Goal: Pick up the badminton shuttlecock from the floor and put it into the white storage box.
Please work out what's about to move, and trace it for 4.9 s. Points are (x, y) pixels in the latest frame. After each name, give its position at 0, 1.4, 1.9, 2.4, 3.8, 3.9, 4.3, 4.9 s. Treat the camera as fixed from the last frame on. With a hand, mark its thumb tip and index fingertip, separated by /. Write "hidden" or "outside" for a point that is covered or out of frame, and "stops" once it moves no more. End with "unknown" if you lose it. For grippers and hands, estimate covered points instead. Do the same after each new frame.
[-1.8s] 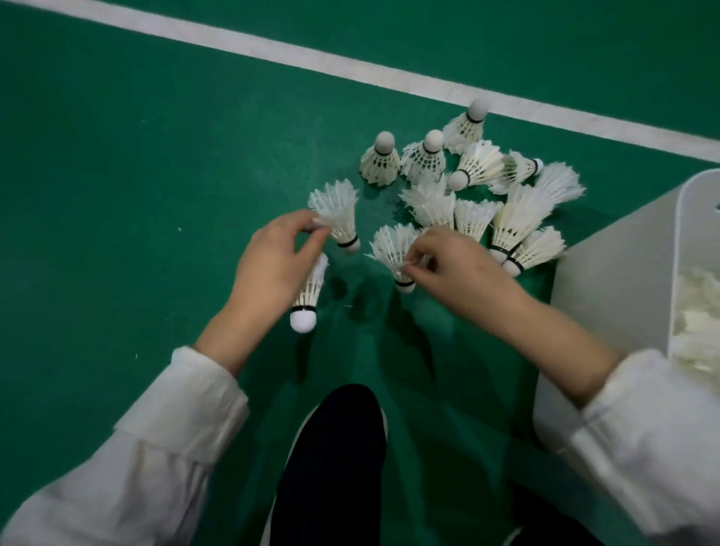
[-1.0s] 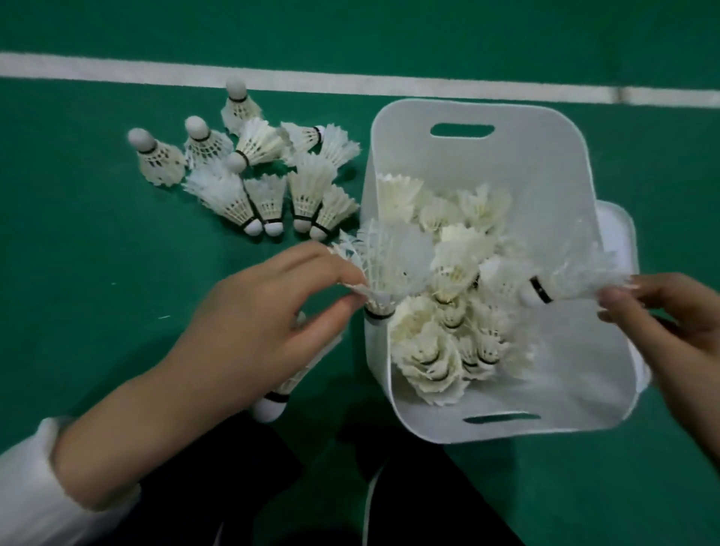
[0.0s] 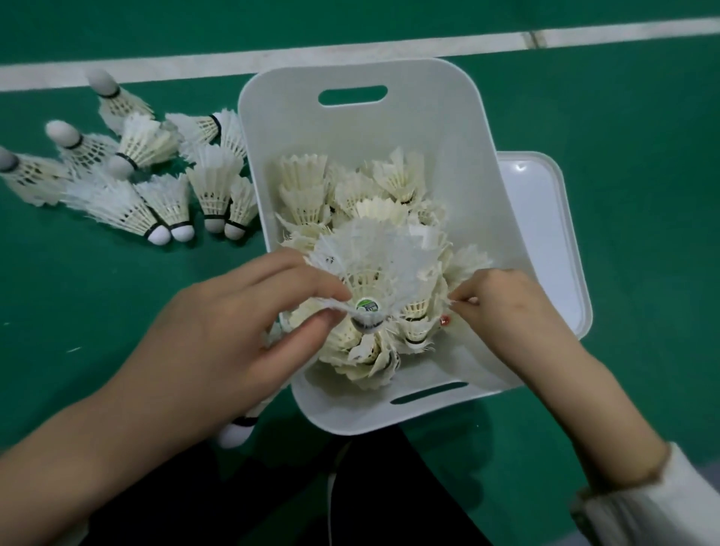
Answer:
white feather shuttlecock: (371, 270) (469, 264) (472, 271) stops
white feather shuttlecock: (248, 414) (352, 271) (387, 318) (408, 356) hidden hidden hidden hidden
white feather shuttlecock: (171, 206) (171, 206) (171, 206) (171, 206) (166, 221) (165, 220) (162, 219) (116, 206)
white feather shuttlecock: (92, 194) (92, 194) (92, 194) (92, 194) (102, 196) (98, 196) outside (88, 301)
white feather shuttlecock: (133, 215) (133, 215) (133, 215) (133, 215) (133, 215) (133, 215) (133, 215) (106, 212)
left hand: (345, 322)/(363, 311) (347, 314)/(341, 312) (374, 357)/(375, 344) (208, 248)/(218, 245) (78, 192)/(73, 199) (73, 195)/(68, 205) outside (72, 223)/(83, 230)
right hand: (457, 297)/(455, 305) (456, 292)/(461, 253) (388, 360)/(376, 345) (417, 366)/(397, 357) (156, 195)/(161, 191) (159, 195)/(164, 194) (161, 196)/(167, 196) (128, 195)/(131, 195)

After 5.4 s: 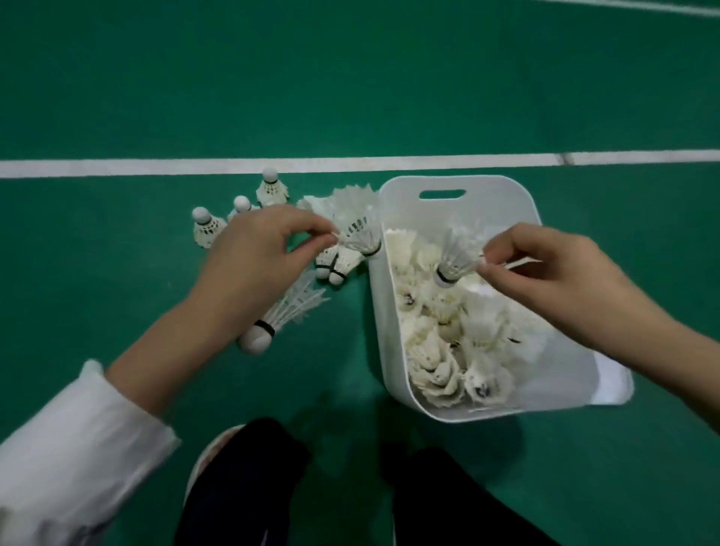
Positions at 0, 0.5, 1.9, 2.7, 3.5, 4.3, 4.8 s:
white feather shuttlecock: (345, 265) (345, 265) (345, 265) (345, 265) (345, 265) (338, 268) (345, 288)
white feather shuttlecock: (459, 254) (496, 382) stops
white feather shuttlecock: (283, 312) (359, 388) (517, 316) (569, 333) (551, 364) hidden hidden
white feather shuttlecock: (358, 222) (469, 321) (526, 370) (555, 382) hidden hidden hidden
left hand: (335, 235)/(337, 225) (453, 312)/(448, 305) (488, 333)/(479, 330) (506, 317)/(506, 308) (419, 286)/(428, 286) (293, 241)/(294, 243) (322, 221)/(330, 202)
right hand: (474, 267)/(483, 275) (502, 397)/(504, 395) (546, 378)/(529, 367) (569, 354)/(558, 352) (573, 371)/(529, 348) (340, 241)/(339, 228) (336, 261)/(343, 260)

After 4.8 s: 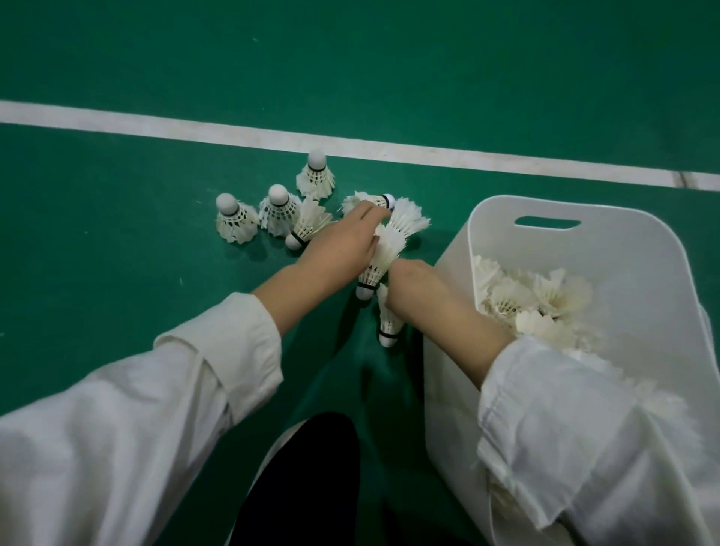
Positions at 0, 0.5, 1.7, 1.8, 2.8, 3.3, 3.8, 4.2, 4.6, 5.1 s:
white feather shuttlecock: (406, 220) (371, 244) (294, 346) (301, 344) (340, 375) (541, 490) (550, 518) (539, 515) (578, 529) (611, 382)
white feather shuttlecock: (386, 245) (386, 245) (386, 245) (346, 296) (419, 251) (675, 383) (665, 416) (657, 420) (661, 436) (581, 496)
white feather shuttlecock: (389, 315) (396, 308) (380, 296) (380, 295) (467, 299) outside (667, 496) (686, 516) (697, 522) (714, 531)
left hand: (376, 233)/(388, 209) (358, 270)/(350, 272) (325, 288)/(320, 267) (334, 294)/(330, 280) (405, 278)/(408, 279) (699, 421)/(678, 413) (661, 442)/(660, 444) (652, 446)/(642, 443) (708, 487)/(673, 456) (601, 406)/(603, 400)
right hand: (388, 290)/(396, 287) (400, 316)/(402, 294) (390, 284)/(386, 284) (389, 283)/(385, 283) (486, 288)/(477, 299) outside (666, 524)/(647, 514) (667, 525)/(639, 476) (678, 484)/(651, 467) (603, 512)/(584, 503)

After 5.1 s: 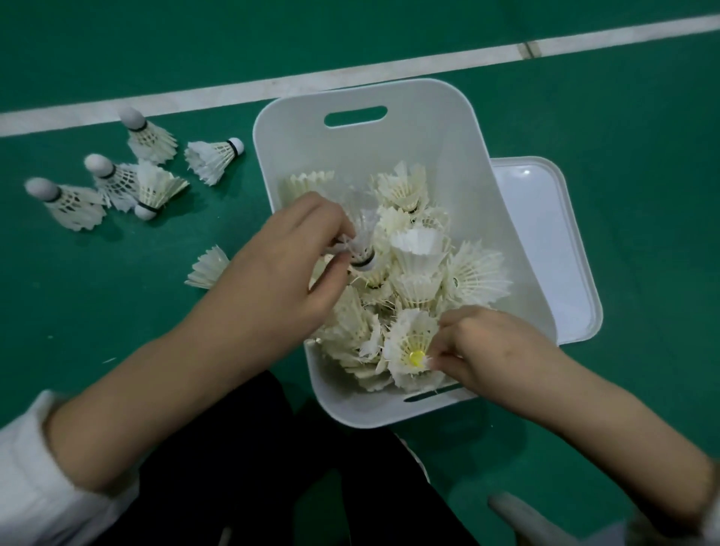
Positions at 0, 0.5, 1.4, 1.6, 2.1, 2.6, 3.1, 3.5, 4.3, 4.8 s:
white feather shuttlecock: (156, 190) (156, 190) (156, 190) (156, 190) (156, 190) (156, 190) (156, 190) (168, 194) (228, 221) (127, 287)
white feather shuttlecock: (214, 158) (214, 158) (214, 158) (214, 158) (214, 158) (214, 158) (214, 158) (214, 158) (223, 162) (132, 187)
white feather shuttlecock: (358, 231) (324, 212) (283, 197) (280, 197) (281, 206) stops
white feather shuttlecock: (209, 269) (209, 269) (226, 278) (224, 279) (216, 246) (196, 238) (188, 208) (198, 214) (208, 191) (171, 108)
left hand: (351, 254)/(350, 248) (322, 236)/(323, 225) (220, 278)/(201, 262) (216, 278)/(202, 271) (213, 253)/(212, 255) (178, 242)/(179, 234) (149, 187)/(140, 141) (164, 198)/(150, 190) (208, 172)/(213, 175) (112, 202)/(116, 205)
right hand: (419, 351)/(414, 351) (335, 227)/(319, 204) (314, 220)/(326, 233) (326, 219)/(318, 232) (308, 229)/(300, 211) (168, 232)/(148, 208) (184, 211)/(199, 209) (198, 213)/(206, 213) (217, 198)/(214, 198) (179, 109)/(176, 113)

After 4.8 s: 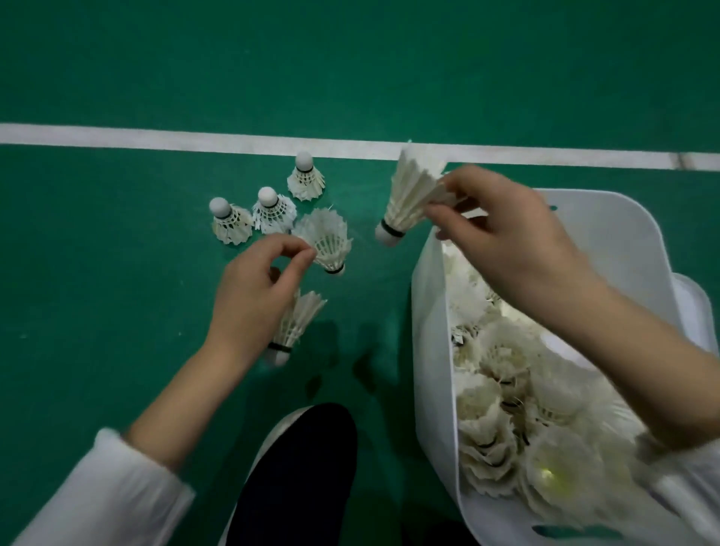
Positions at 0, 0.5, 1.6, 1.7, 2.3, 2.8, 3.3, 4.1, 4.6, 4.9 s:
white feather shuttlecock: (292, 324) (389, 365) (429, 279) (418, 255) (423, 259) (423, 255) (453, 250) (498, 251) stops
white feather shuttlecock: (325, 239) (448, 280) (562, 212) (547, 244) (496, 264) (494, 263) hidden hidden hidden hidden
white feather shuttlecock: (411, 195) (565, 274) (554, 302) (554, 302) hidden hidden hidden hidden hidden hidden
left hand: (312, 250)/(315, 255) (435, 291)/(430, 294) (427, 242)/(427, 222) (431, 267)/(420, 252) (420, 285)/(419, 281) (426, 282)/(421, 279) (463, 260)/(464, 238) (338, 276)/(339, 280) (227, 204)/(222, 176) (227, 223)/(218, 209)
right hand: (426, 201)/(423, 205) (586, 288)/(572, 287) (576, 221)/(573, 224) (561, 245)/(556, 251) (509, 260)/(502, 262) (497, 266)/(489, 240) (472, 261)/(476, 251) (504, 261)/(503, 246) (347, 254)/(342, 257) (319, 277)/(317, 278)

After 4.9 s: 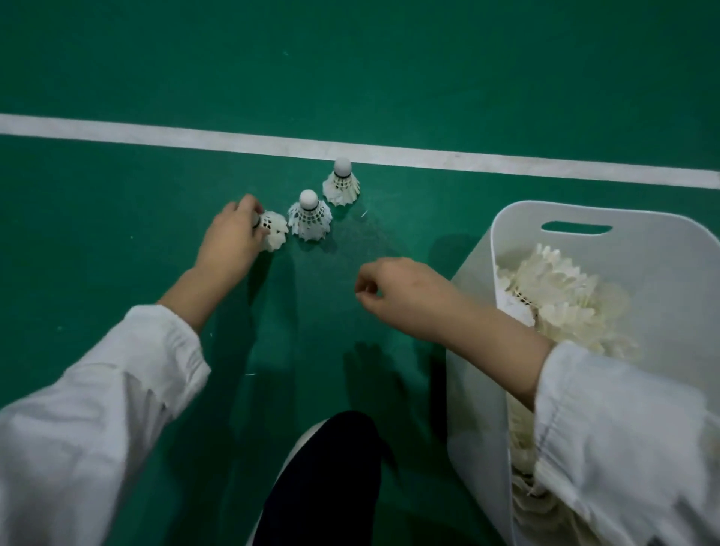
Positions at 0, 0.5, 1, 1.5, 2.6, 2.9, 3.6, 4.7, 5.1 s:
white feather shuttlecock: (270, 230) (348, 265) (389, 267) (393, 279) (392, 269) (396, 270) (660, 232) (647, 330) hidden
white feather shuttlecock: (309, 216) (309, 216) (321, 216) (330, 280) (289, 287) (305, 266) hidden hidden hidden
white feather shuttlecock: (341, 182) (341, 182) (341, 182) (341, 182) (341, 182) (320, 223) (538, 242) (614, 341) (606, 329)
left hand: (264, 225)/(256, 211) (336, 269)/(338, 269) (310, 212)/(305, 201) (322, 297)/(336, 246) (329, 228)/(311, 197) (325, 218)/(312, 204) (567, 289)/(551, 282) (663, 388)/(634, 376) (651, 371)/(619, 362)
right hand: (362, 287)/(358, 287) (348, 271)/(361, 259) (398, 266)/(403, 264) (401, 271)/(401, 273) (395, 264)/(399, 264) (401, 268)/(404, 265) (679, 247)/(685, 254) (649, 345)/(639, 359) outside/(696, 323)

